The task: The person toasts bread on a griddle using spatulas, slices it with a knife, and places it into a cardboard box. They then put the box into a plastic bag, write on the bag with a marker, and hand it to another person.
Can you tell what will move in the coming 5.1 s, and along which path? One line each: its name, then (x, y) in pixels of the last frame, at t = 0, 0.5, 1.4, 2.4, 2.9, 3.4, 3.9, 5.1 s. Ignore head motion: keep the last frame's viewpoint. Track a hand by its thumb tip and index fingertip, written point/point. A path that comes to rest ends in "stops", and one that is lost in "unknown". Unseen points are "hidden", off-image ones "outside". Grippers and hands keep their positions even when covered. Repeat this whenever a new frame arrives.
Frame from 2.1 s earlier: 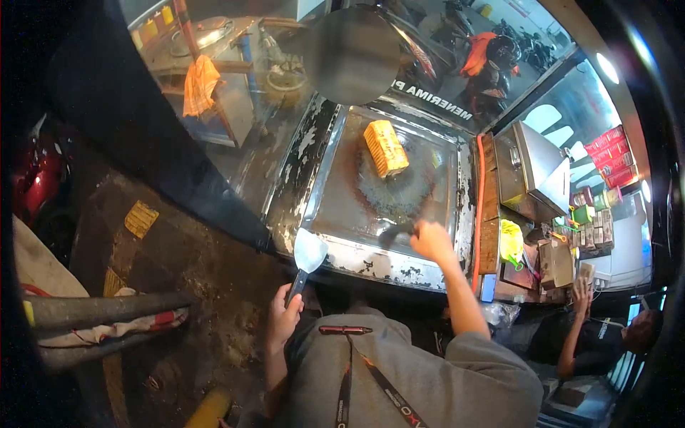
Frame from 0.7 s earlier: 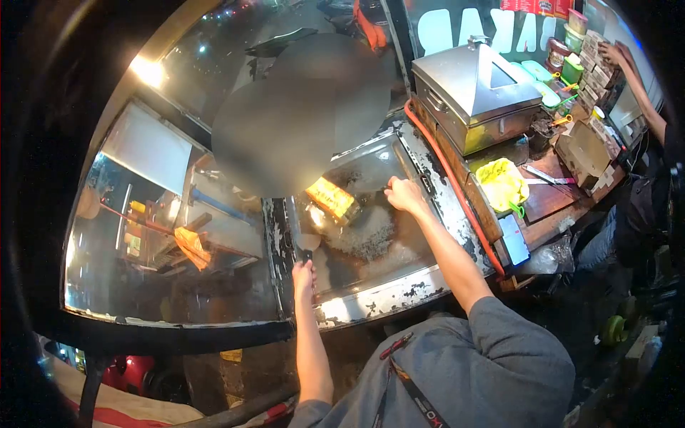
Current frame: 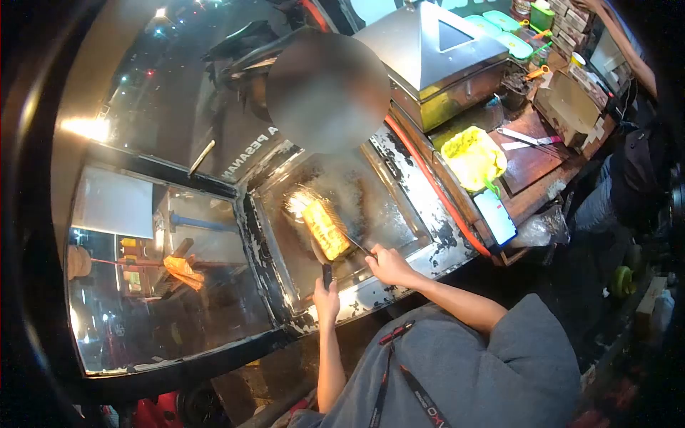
toasted ridged bread loaf: (325, 230) (331, 235) (335, 232) (306, 213) (336, 239) (323, 240) (334, 229) (337, 231)
narrow black-handled spatula: (323, 263) (323, 273) (350, 263) (296, 231) (311, 246) (300, 258) (300, 254) (316, 230)
wide metal spatula: (353, 242) (361, 244) (382, 222) (351, 220) (370, 249) (364, 259) (379, 254) (376, 250)
left hand: (334, 283)/(328, 279) (328, 292)/(324, 289) (345, 297)/(342, 295) (290, 256)/(288, 254) (301, 268)/(301, 258) (292, 279)/(291, 269) (292, 287)/(291, 277) (305, 254)/(305, 255)
right hand: (369, 257)/(374, 252) (376, 260)/(381, 252) (392, 240)/(393, 234) (350, 225)/(353, 224) (392, 264)/(391, 251) (385, 279)/(385, 263) (398, 272)/(401, 256) (397, 255)/(396, 241)

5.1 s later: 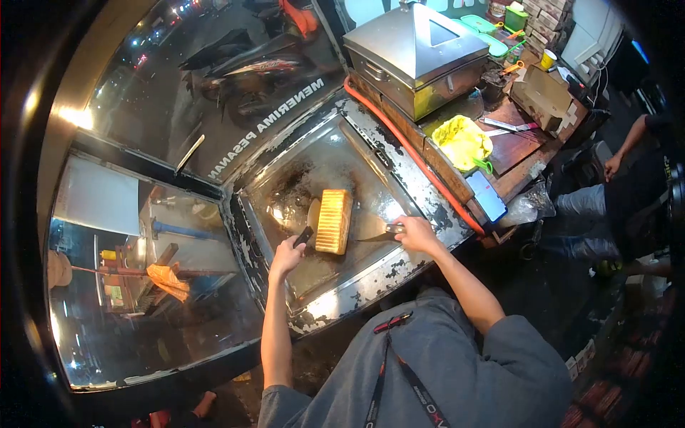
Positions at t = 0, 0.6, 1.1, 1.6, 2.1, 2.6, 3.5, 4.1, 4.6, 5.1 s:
toasted ridged bread loaf: (334, 221) (361, 180) (518, 118) (515, 141) stops
narrow black-handled spatula: (309, 225) (321, 192) (492, 100) (457, 104) (345, 266) (337, 265) stops
wide metal spatula: (376, 235) (393, 201) (534, 155) (531, 183) (421, 240) (391, 235) stops
left hand: (304, 245)/(303, 247) (319, 214)/(320, 207) (497, 106)/(489, 104) (460, 124)/(457, 117) (349, 285)/(353, 287) (350, 343)/(344, 338) (373, 403)/(372, 401) (386, 384)/(383, 384) (440, 304)/(436, 303) (540, 240)/(535, 237)
right hand: (398, 238)/(395, 225) (421, 215)/(419, 196) (546, 174)/(551, 162) (536, 206)/(543, 198) (449, 265)/(450, 246) (389, 284)/(386, 282) (364, 275)/(360, 278) (430, 304)/(426, 309) (560, 227)/(558, 227) (549, 119)/(551, 118)

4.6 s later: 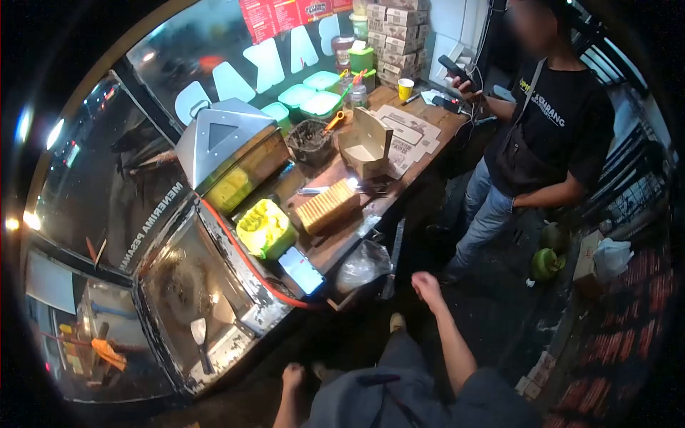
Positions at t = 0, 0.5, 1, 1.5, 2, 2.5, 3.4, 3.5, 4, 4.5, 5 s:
open cardboard box: (366, 143) (366, 143) (390, 131) stops
pink-handled knife: (359, 185) (359, 185) (359, 185) (354, 187) (374, 194) (398, 207) (351, 228) (345, 224) (348, 217) (351, 212) (381, 203)
metal tongs: (314, 190) (314, 190) (314, 190) (329, 190) (327, 176) (282, 150) (306, 159) stops
left hand: (304, 369)/(302, 368) (354, 307)/(353, 304) (308, 181)/(308, 178) (305, 189)/(308, 185) (303, 174)/(304, 171) (273, 133)/(273, 132) (293, 141)/(309, 162) (293, 140)/(309, 162) (293, 141)/(308, 161) (294, 140)/(310, 162) (298, 137)/(314, 160)
right hand: (413, 278)/(412, 277) (368, 165)/(375, 162) (399, 154)/(401, 147) (371, 175)/(367, 168) (405, 193)/(404, 186) (417, 226)/(421, 221) (382, 220)/(377, 214) (373, 217)/(368, 211) (373, 206)/(367, 200) (377, 201)/(374, 196) (402, 194)/(399, 189)

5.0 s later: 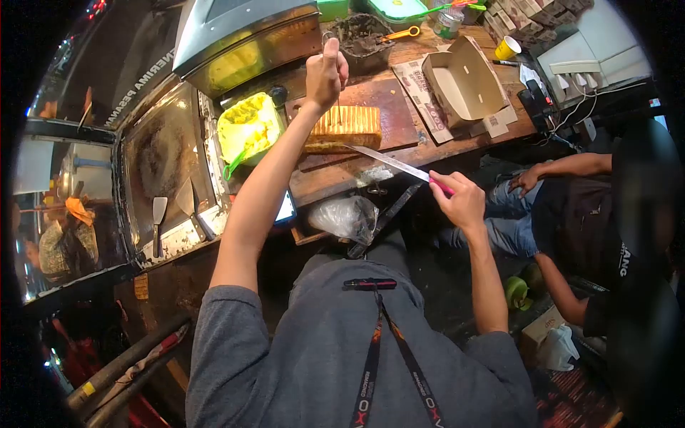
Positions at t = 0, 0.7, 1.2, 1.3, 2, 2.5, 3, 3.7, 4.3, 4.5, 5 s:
pink-handled knife: (402, 166) (424, 161) (446, 156) (441, 156) (412, 168) (388, 195) (417, 188) (400, 148) (399, 150) (396, 151) (428, 178)
metal tongs: (335, 77) (337, 82) (332, 81) (334, 82) (333, 86) (343, 103) (375, 79) (366, 81) (363, 78) (362, 79) (367, 90)
left hand: (330, 40)/(341, 78) (328, 40)/(341, 79) (328, 47)/(341, 84) (331, 49)/(341, 83) (330, 54)/(343, 88) (349, 79)/(352, 87) (381, 50)/(385, 87) (370, 57)/(376, 93) (365, 56)/(377, 92) (364, 58)/(377, 93) (373, 66)/(380, 100)
right hand: (432, 182)/(431, 172) (442, 179)/(441, 170) (457, 176)/(457, 167) (458, 178)/(458, 169) (458, 178)/(459, 168) (409, 206)/(406, 194) (418, 241)/(422, 224) (392, 169)/(394, 170) (393, 181)/(393, 176) (388, 174)/(388, 164) (418, 228)/(424, 211)

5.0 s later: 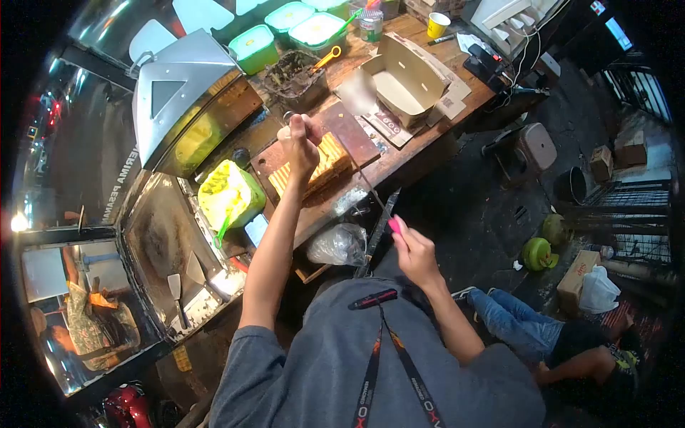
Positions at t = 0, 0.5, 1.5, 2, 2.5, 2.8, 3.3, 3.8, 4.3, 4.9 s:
pink-handled knife: (375, 195) (359, 212) (327, 183) (341, 201) (367, 222) (345, 191) (318, 197) (320, 198) (329, 209) (321, 198)
metal tongs: (298, 135) (281, 136) (278, 139) (278, 142) (286, 149) (262, 152) (271, 150) (260, 151) (270, 150) (276, 157)
left hand: (292, 114)/(316, 137) (267, 110)/(296, 135) (270, 123)/(301, 143) (269, 126)/(302, 145) (282, 133)/(306, 152) (248, 133)/(284, 145) (263, 137)/(291, 155) (254, 134)/(274, 160) (263, 135)/(287, 157) (270, 144)/(294, 162)
right hand: (396, 237)/(397, 220) (390, 253)/(387, 237) (343, 207)/(345, 202) (356, 220)/(354, 211) (394, 258)/(392, 243) (371, 235)/(371, 220) (339, 224)/(341, 217) (335, 221)/(338, 219) (345, 231)/(345, 225) (333, 218)/(333, 210)

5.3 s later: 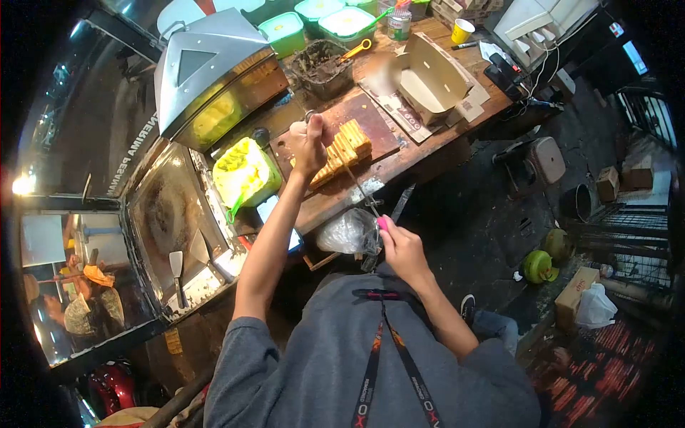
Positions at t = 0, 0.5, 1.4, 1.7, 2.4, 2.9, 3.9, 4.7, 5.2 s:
pink-handled knife: (361, 189) (350, 210) (323, 182) (333, 199) (356, 225) (390, 171) (424, 143) (403, 135) (388, 141)
metal tongs: (314, 129) (287, 130) (286, 132) (286, 130) (293, 134) (295, 124) (260, 102) (270, 102) (282, 103)
left hand: (314, 114)/(326, 140) (282, 113)/(305, 138) (281, 116)/(304, 142) (283, 115)/(304, 141) (297, 122)/(303, 141) (292, 110)/(307, 124) (255, 89)/(270, 101) (274, 92)/(280, 100) (288, 93)/(294, 104)
right hand: (385, 235)/(386, 220) (379, 250)/(379, 234) (334, 202)/(334, 195) (343, 217)/(343, 207) (370, 245)/(366, 231) (412, 194)/(408, 189) (459, 150)/(453, 141) (454, 112)/(457, 109) (396, 132)/(407, 140)

